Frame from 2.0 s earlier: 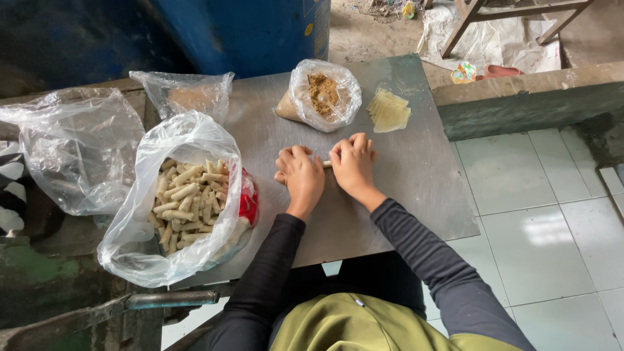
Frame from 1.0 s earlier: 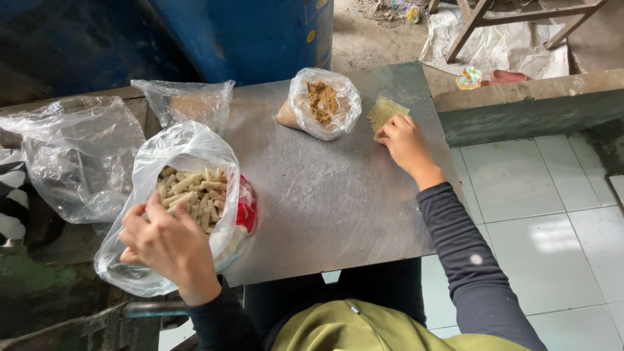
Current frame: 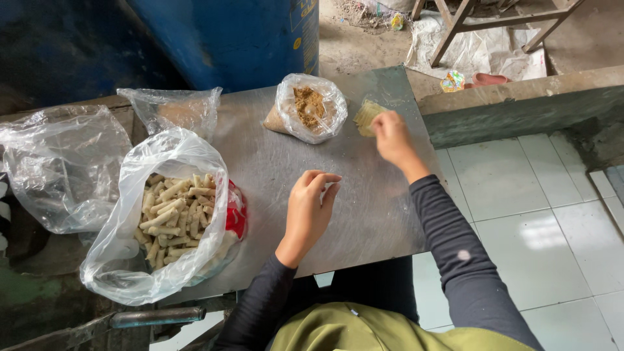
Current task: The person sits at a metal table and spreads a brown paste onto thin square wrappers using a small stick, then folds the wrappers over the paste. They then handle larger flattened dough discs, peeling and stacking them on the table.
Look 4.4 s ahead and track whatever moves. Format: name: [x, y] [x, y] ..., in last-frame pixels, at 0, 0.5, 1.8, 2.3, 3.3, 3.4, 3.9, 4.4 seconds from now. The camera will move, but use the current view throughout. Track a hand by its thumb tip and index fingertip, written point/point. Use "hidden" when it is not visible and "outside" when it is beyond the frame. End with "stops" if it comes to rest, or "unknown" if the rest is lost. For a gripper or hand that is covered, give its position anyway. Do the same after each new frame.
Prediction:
small clear plastic spoon: hidden hidden [319, 98] [337, 164] [336, 100] [326, 93] stops
thin pale dough wrapper: [369, 119] [339, 152] [318, 178] [323, 177] [329, 176] [329, 175] [330, 172] [326, 168]
left hand: [336, 186]/[335, 178] [311, 187]/[315, 179] [301, 181]/[297, 172] [304, 181]/[299, 171] [317, 181]/[313, 172] [321, 181]/[315, 172] [325, 184]/[322, 181] [325, 187]/[325, 182]
right hand: [370, 122]/[370, 120] [337, 152]/[339, 152] [332, 75]/[325, 87] [360, 148]/[351, 154] [356, 105]/[348, 96] [333, 101]/[337, 79] [344, 175]/[348, 171] [336, 173]/[340, 168]

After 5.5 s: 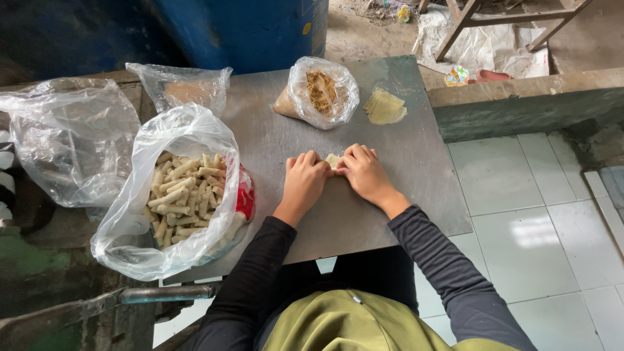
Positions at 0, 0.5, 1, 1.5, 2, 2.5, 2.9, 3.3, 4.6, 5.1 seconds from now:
small clear plastic spoon: [333, 94] [333, 94] [333, 94] hidden hidden hidden hidden hidden hidden [319, 93]
thin pale dough wrapper: [333, 163] [332, 161] [331, 158] [331, 149] hidden hidden hidden hidden hidden hidden
thin pale dough wrapper: hidden hidden hidden hidden hidden hidden [387, 109] [393, 111] [318, 181] [314, 181]
thin pale dough wrapper: hidden hidden hidden hidden hidden hidden hidden [401, 112] [348, 162] [348, 162]
left hand: [330, 173]/[327, 171] [328, 170]/[325, 167] [326, 163]/[323, 159] [334, 145]/[328, 142] [213, 169]/[203, 178] [300, 173]/[299, 158] [374, 125]/[368, 121] [388, 121]/[381, 121] [304, 177]/[298, 172] [299, 181]/[295, 173]
right hand: [339, 172]/[343, 169] [337, 167]/[340, 164] [335, 157]/[338, 155] [365, 114]/[374, 107] [379, 112]/[380, 112] [390, 113]/[387, 111] [404, 110]/[411, 103] [411, 103]/[413, 94] [361, 138]/[365, 125] [325, 102]/[325, 98]

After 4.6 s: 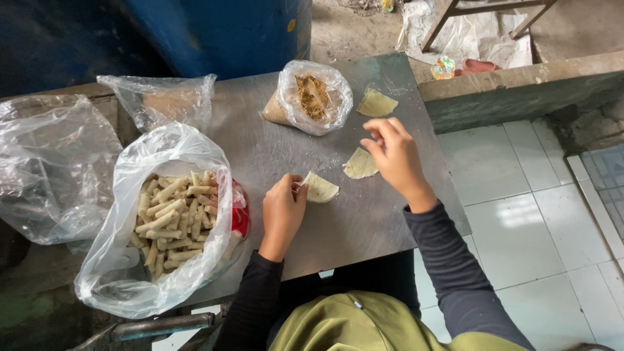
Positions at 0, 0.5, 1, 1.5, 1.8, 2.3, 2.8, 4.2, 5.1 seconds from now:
small clear plastic spoon: hidden [316, 93] [314, 81] [329, 92] [332, 129] [324, 197] [339, 202] hidden hidden
left hand: [305, 185]/[298, 179] [299, 189]/[294, 181] [300, 191]/[294, 182] [296, 193]/[292, 185] [295, 194]/[292, 185] [297, 193]/[293, 184] [292, 192]/[295, 185] [308, 212]/[307, 201] [308, 201]/[306, 196]
right hand: [364, 141]/[368, 127] [322, 103]/[323, 99] [306, 76]/[307, 69] [344, 75]/[336, 82] [368, 118]/[360, 123] [344, 201]/[338, 197] [359, 218]/[354, 212] [334, 194]/[337, 192] [317, 195]/[316, 193]

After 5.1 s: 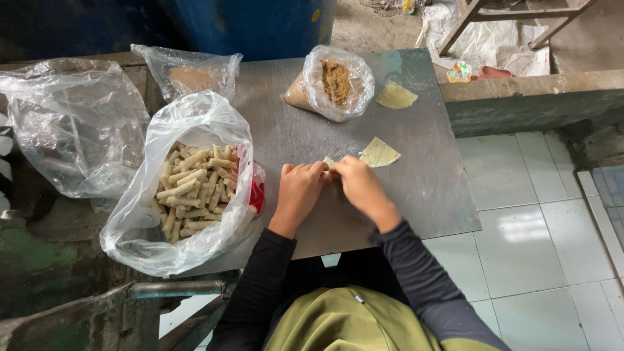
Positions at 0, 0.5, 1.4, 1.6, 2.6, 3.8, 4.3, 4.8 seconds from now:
small clear plastic spoon: hidden hidden hidden hidden hidden [349, 77] [363, 101] [348, 168]
thin pale dough wrapper: [378, 153] [378, 153] [378, 153] [378, 153] [334, 160] [342, 165] [334, 171] [334, 172]
left hand: [326, 178]/[324, 173] [330, 177]/[325, 176] [326, 167]/[326, 165] [322, 155]/[316, 151] [222, 163]/[205, 169] [333, 169]/[320, 161] [320, 177]/[311, 165] [321, 179]/[311, 166]
right hand: [334, 173]/[333, 170] [340, 178]/[343, 172] [336, 165]/[338, 162] [335, 152]/[339, 148] [333, 171]/[335, 167] [367, 53]/[357, 60] [402, 89]/[392, 92] [374, 165]/[366, 165]

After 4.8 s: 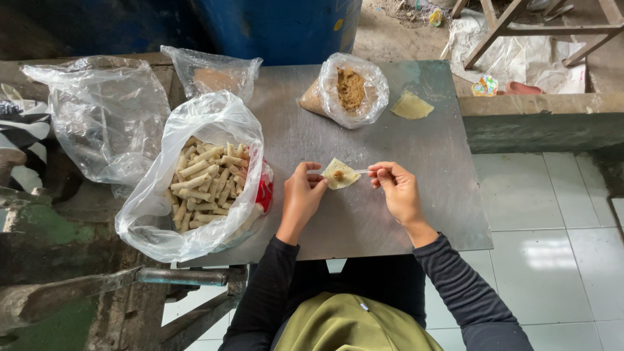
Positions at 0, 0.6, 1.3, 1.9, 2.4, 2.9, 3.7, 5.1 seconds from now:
small clear plastic spoon: [355, 173] [360, 179] [346, 93] stops
thin pale dough wrapper: [339, 175] [339, 174] [344, 174] [338, 173] [336, 172] [337, 171] [338, 174] [338, 154]
left hand: [324, 180]/[317, 167] [321, 179]/[320, 168] [335, 182]/[334, 181] [331, 190]/[334, 185] [334, 183]/[331, 181] [331, 180]/[330, 178] [336, 184]/[335, 182] [342, 157]/[334, 150]
right hand: [378, 170]/[370, 169] [387, 191]/[377, 187] [361, 142]/[362, 133] [346, 182]/[348, 173] [346, 184]/[341, 180] [340, 176]/[343, 173] [341, 180]/[344, 176] [396, 120]/[404, 111]

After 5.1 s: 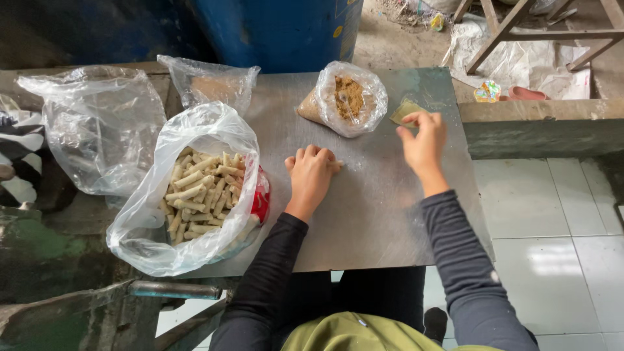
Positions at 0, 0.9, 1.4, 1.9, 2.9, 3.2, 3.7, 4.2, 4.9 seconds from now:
small clear plastic spoon: [343, 102] [343, 102] [343, 102] [343, 102] [357, 93] [366, 93] [352, 183] [347, 199] [345, 180]
thin pale dough wrapper: [406, 113] [428, 102] [353, 172] [342, 187] [331, 188] stops
thin pale dough wrapper: hidden [431, 101] [358, 171] [371, 171] [378, 174] stops
left hand: [339, 167]/[331, 160] [387, 157]/[384, 150] [348, 174]/[351, 173] [330, 186]/[334, 179] [313, 191]/[310, 185] [314, 192]/[309, 185] [314, 196]/[309, 186] stops
right hand: [393, 130]/[401, 122] [439, 75]/[437, 78] [361, 162]/[359, 164] [374, 161]/[373, 161] [360, 78]/[358, 82] [389, 80]/[381, 84] [374, 177]/[366, 180] [370, 217]/[358, 211] [364, 182]/[360, 180]

